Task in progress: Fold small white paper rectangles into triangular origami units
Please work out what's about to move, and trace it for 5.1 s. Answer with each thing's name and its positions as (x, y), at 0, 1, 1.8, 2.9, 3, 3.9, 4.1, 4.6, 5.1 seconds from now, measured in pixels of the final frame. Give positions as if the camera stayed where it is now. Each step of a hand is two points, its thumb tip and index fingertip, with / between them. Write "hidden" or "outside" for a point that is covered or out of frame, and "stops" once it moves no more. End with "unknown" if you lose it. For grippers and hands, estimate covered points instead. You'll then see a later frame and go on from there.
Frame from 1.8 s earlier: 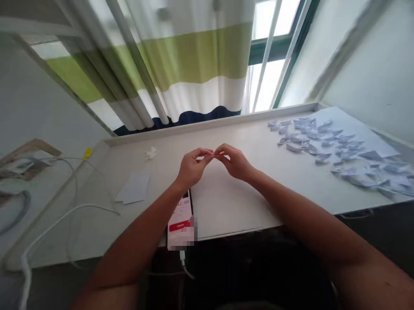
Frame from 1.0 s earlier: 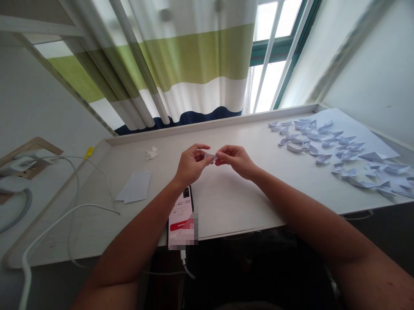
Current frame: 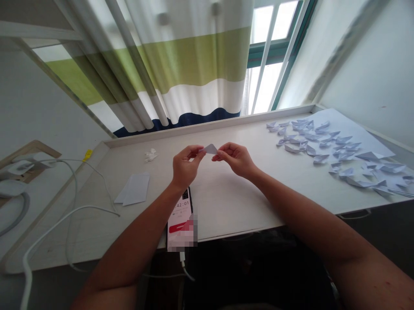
left hand: (207, 151)/(205, 148) (208, 153)/(206, 146) (211, 154)/(208, 146) (208, 155)/(210, 155) (211, 157)/(212, 157) (217, 161)/(215, 157) (218, 160)/(216, 155) (218, 160)/(215, 152) (216, 159)/(215, 151)

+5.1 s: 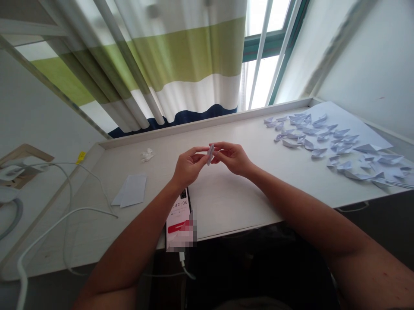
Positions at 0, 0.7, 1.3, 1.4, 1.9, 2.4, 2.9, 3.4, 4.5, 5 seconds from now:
small folded white origami paper: (211, 153) (211, 156) (210, 151) (210, 151) (216, 146) (214, 147) (215, 152) (213, 152) (215, 158) (210, 155)
left hand: (213, 157)/(212, 149) (214, 159)/(212, 147) (207, 156)/(208, 157) (207, 156)/(207, 156) (202, 150)/(202, 146) (211, 156)/(207, 149) (210, 154)/(207, 152) (208, 151)/(208, 151) (211, 156)/(211, 155) (211, 156)/(210, 155)
right hand: (211, 153)/(207, 149) (210, 159)/(207, 155) (210, 156)/(209, 148) (210, 155)/(210, 148) (213, 145)/(217, 141) (211, 150)/(215, 142) (207, 152)/(206, 148) (208, 153)/(207, 151) (210, 154)/(212, 157) (209, 155)/(208, 157)

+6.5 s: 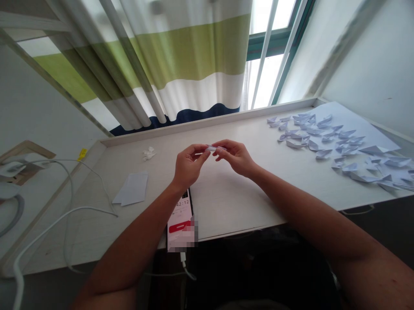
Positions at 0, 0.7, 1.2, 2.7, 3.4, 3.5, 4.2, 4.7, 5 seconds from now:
left hand: (213, 152)/(210, 147) (213, 154)/(208, 150) (212, 153)/(208, 146) (210, 152)/(210, 150) (208, 151)/(206, 147) (208, 151)/(204, 146) (213, 151)/(211, 154) (209, 148)/(200, 147) (209, 148)/(203, 150)
right hand: (214, 150)/(212, 148) (210, 157)/(210, 150) (213, 150)/(210, 154) (213, 151)/(213, 150) (213, 150)/(214, 148) (213, 150)/(214, 148) (215, 147)/(215, 150) (215, 148)/(220, 146) (214, 148)/(219, 148)

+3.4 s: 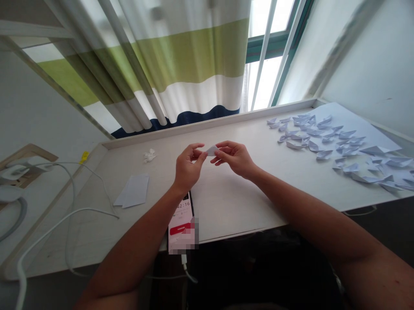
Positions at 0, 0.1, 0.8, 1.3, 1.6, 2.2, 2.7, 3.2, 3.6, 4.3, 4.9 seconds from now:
left hand: (208, 153)/(206, 148) (208, 153)/(204, 148) (213, 153)/(211, 156) (209, 150)/(200, 149) (209, 150)/(203, 152) (213, 155)/(211, 154) (213, 155)/(212, 156) (215, 155)/(213, 156) (211, 153)/(208, 151) (217, 159)/(212, 147) (214, 157)/(214, 149)
right hand: (214, 152)/(214, 149) (213, 152)/(214, 150) (215, 149)/(216, 151) (215, 150)/(220, 148) (214, 149)/(219, 150) (214, 152)/(218, 149) (214, 154)/(210, 145) (214, 155)/(206, 145) (215, 150)/(217, 146) (212, 156)/(209, 148) (210, 157)/(208, 151)

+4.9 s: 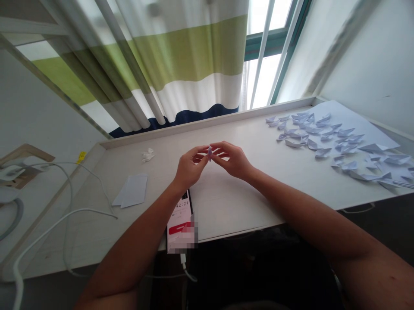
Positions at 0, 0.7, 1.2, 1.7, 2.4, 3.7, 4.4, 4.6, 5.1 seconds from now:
small folded white origami paper: (210, 152) (209, 154) (208, 152) (210, 154) (212, 156) (214, 159) (210, 158) (210, 157) (212, 161)
left hand: (212, 156)/(212, 148) (210, 152)/(210, 148) (214, 157)/(204, 145) (217, 158)/(214, 156) (220, 158)/(216, 159) (217, 159)/(215, 161) (220, 160)/(216, 160) (219, 160)/(217, 160) (217, 155)/(218, 160)
right hand: (209, 156)/(206, 150) (211, 151)/(207, 152) (210, 154)/(211, 149) (209, 155)/(209, 155) (210, 155)/(212, 156) (214, 151)/(215, 157) (209, 159)/(212, 162) (210, 157)/(212, 160) (210, 154)/(213, 157)

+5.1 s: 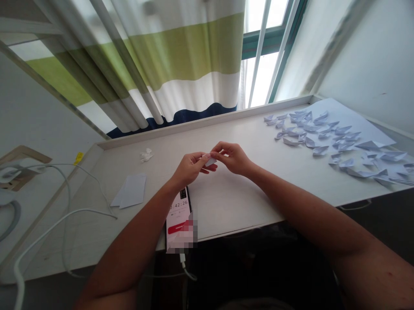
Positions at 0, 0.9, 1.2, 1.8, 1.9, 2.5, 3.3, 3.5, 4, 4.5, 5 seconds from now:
small folded white origami paper: (210, 160) (210, 156) (210, 153) (210, 151) (211, 151) (211, 155) (209, 152) (209, 152) (210, 154) stops
left hand: (215, 154)/(217, 159) (213, 153)/(209, 148) (212, 153)/(207, 154) (212, 154)/(208, 152) (212, 154)/(208, 152) (213, 154)/(210, 151) (214, 157)/(209, 148) (213, 155)/(210, 149) (210, 150)/(211, 152) (212, 153)/(211, 156) (212, 153)/(208, 154)
right hand: (209, 153)/(212, 156) (210, 153)/(211, 156) (210, 151)/(211, 153) (210, 149)/(215, 149) (211, 148)/(215, 148) (208, 151)/(215, 152) (209, 157)/(207, 150) (208, 156)/(208, 152) (208, 155)/(208, 154) (206, 156)/(211, 160) (208, 153)/(208, 156)

